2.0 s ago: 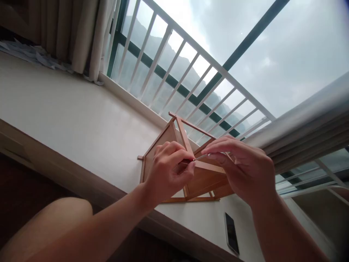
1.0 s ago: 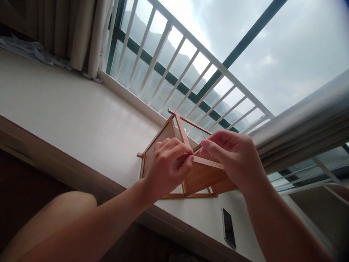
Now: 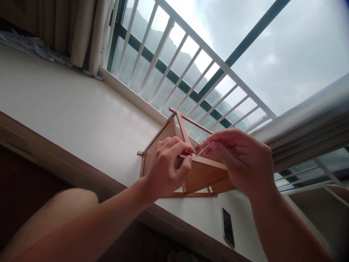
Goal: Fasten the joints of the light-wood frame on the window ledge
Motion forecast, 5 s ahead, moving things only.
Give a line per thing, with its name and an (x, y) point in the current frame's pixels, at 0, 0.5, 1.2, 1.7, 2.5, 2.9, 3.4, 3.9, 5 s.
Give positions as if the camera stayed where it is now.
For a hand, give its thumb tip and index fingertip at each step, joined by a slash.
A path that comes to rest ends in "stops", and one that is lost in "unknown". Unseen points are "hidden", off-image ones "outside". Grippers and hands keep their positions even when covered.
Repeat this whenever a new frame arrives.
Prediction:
right hand: (212, 146)/(209, 142) (209, 145)/(204, 143) (202, 141)/(207, 149) (212, 144)/(209, 143) (205, 147)/(202, 149) (202, 139)/(207, 149) (208, 146)/(203, 145) (206, 149)/(201, 148) (204, 148)/(198, 144)

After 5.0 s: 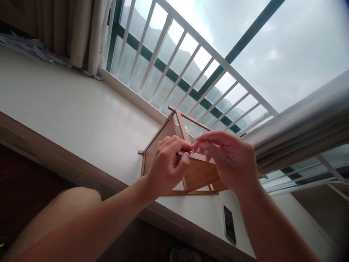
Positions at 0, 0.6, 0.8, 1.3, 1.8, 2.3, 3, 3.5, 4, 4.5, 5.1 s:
right hand: (203, 145)/(197, 141) (204, 144)/(201, 141) (204, 145)/(203, 143) (206, 139)/(206, 140) (204, 144)/(201, 141) (201, 144)/(201, 144) (206, 138)/(203, 139) (203, 142)/(198, 141) (200, 142)/(205, 152) (205, 142)/(202, 141) (202, 144)/(198, 144)

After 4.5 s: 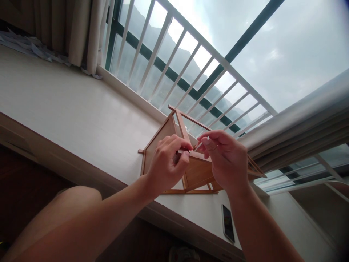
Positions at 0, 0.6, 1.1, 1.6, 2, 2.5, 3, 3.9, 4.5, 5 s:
right hand: (203, 141)/(200, 140) (200, 143)/(196, 144) (197, 138)/(202, 147) (201, 141)/(197, 142) (200, 144)/(197, 145) (195, 140)/(203, 150) (203, 140)/(199, 144) (197, 144)/(197, 149) (200, 139)/(204, 151) (199, 142)/(196, 146)

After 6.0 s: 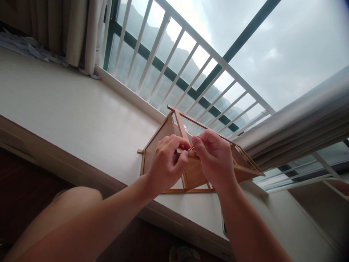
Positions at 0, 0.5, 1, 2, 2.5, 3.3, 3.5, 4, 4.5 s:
small metal hex key: (193, 147) (199, 142) (196, 144) (196, 145) (195, 145) (199, 143) (198, 143) (195, 147) (193, 147)
right hand: (194, 138)/(203, 152) (201, 140)/(199, 142) (195, 142)/(193, 145) (198, 149)/(192, 146) (202, 145)/(196, 145) (207, 134)/(204, 140) (207, 138)/(204, 138) (204, 143)/(197, 145) (197, 145)/(198, 148)

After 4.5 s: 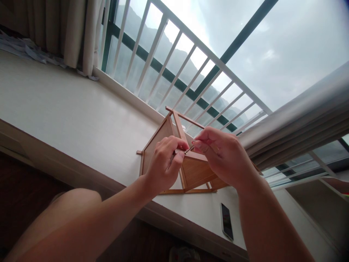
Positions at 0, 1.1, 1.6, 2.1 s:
right hand: (195, 145)/(196, 148) (198, 142)/(193, 146) (193, 141)/(194, 146) (193, 137)/(197, 149)

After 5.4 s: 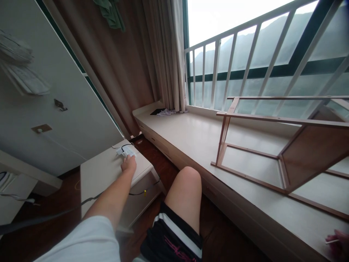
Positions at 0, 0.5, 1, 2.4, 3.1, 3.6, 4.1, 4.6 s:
small metal hex key: hidden hidden (326, 240) (306, 215) (305, 217) (306, 220) stops

